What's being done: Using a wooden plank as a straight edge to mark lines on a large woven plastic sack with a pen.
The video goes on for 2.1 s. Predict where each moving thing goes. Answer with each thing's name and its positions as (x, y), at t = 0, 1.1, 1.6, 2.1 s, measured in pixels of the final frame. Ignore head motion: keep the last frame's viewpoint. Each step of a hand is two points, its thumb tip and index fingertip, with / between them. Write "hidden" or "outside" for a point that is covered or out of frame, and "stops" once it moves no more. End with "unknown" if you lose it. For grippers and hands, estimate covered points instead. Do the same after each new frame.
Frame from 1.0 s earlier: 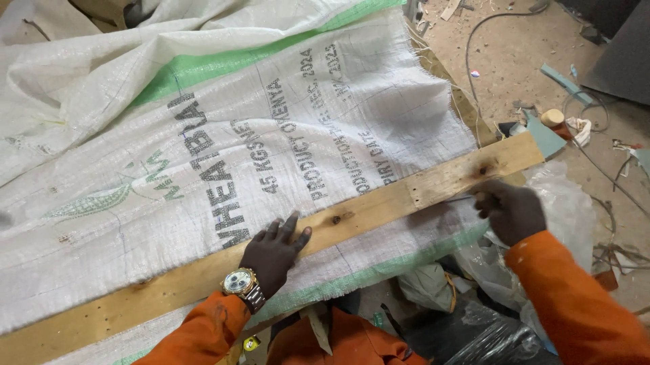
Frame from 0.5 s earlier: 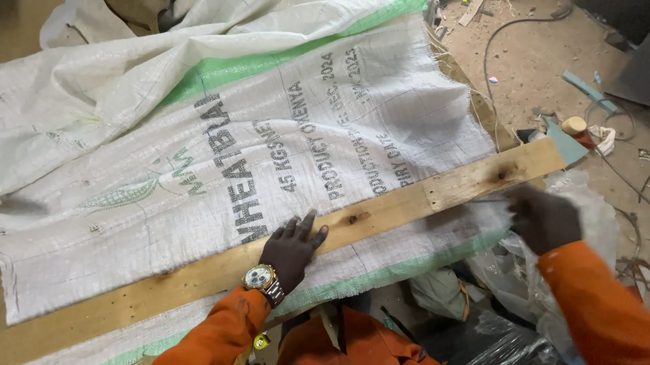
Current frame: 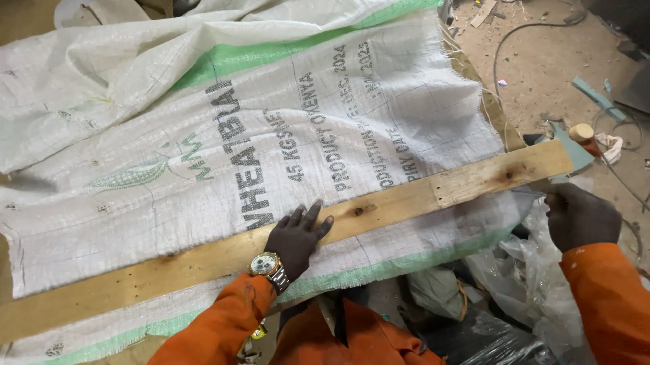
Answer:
long wooden plank: (302, 231) (302, 231) (307, 232) (301, 247)
thin pen: (533, 193) (377, 234) (422, 222) (441, 238)
left hand: (303, 245)/(333, 217) (308, 246)/(330, 217) (269, 266)/(253, 222) (255, 288)/(253, 243)
right hand: (548, 202)/(541, 197) (404, 238)/(393, 232) (447, 223)/(444, 220) (442, 201)/(435, 186)

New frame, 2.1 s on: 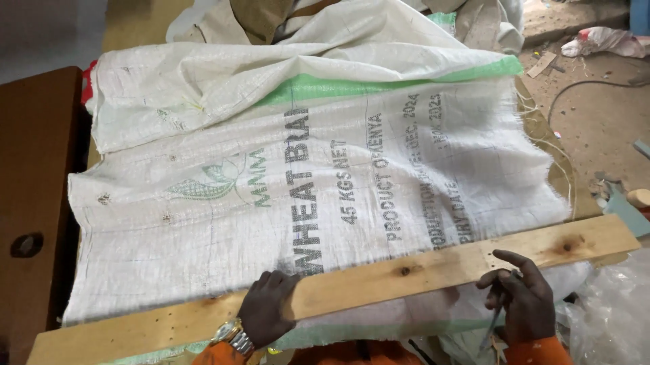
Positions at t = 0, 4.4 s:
long wooden plank: (345, 288) (422, 98)
white woven sack with green edges: (310, 182) (243, 214)
left hand: (295, 322)/(300, 276) (45, 361)/(63, 343)
right hand: (502, 274)/(495, 256) (501, 168)/(521, 132)

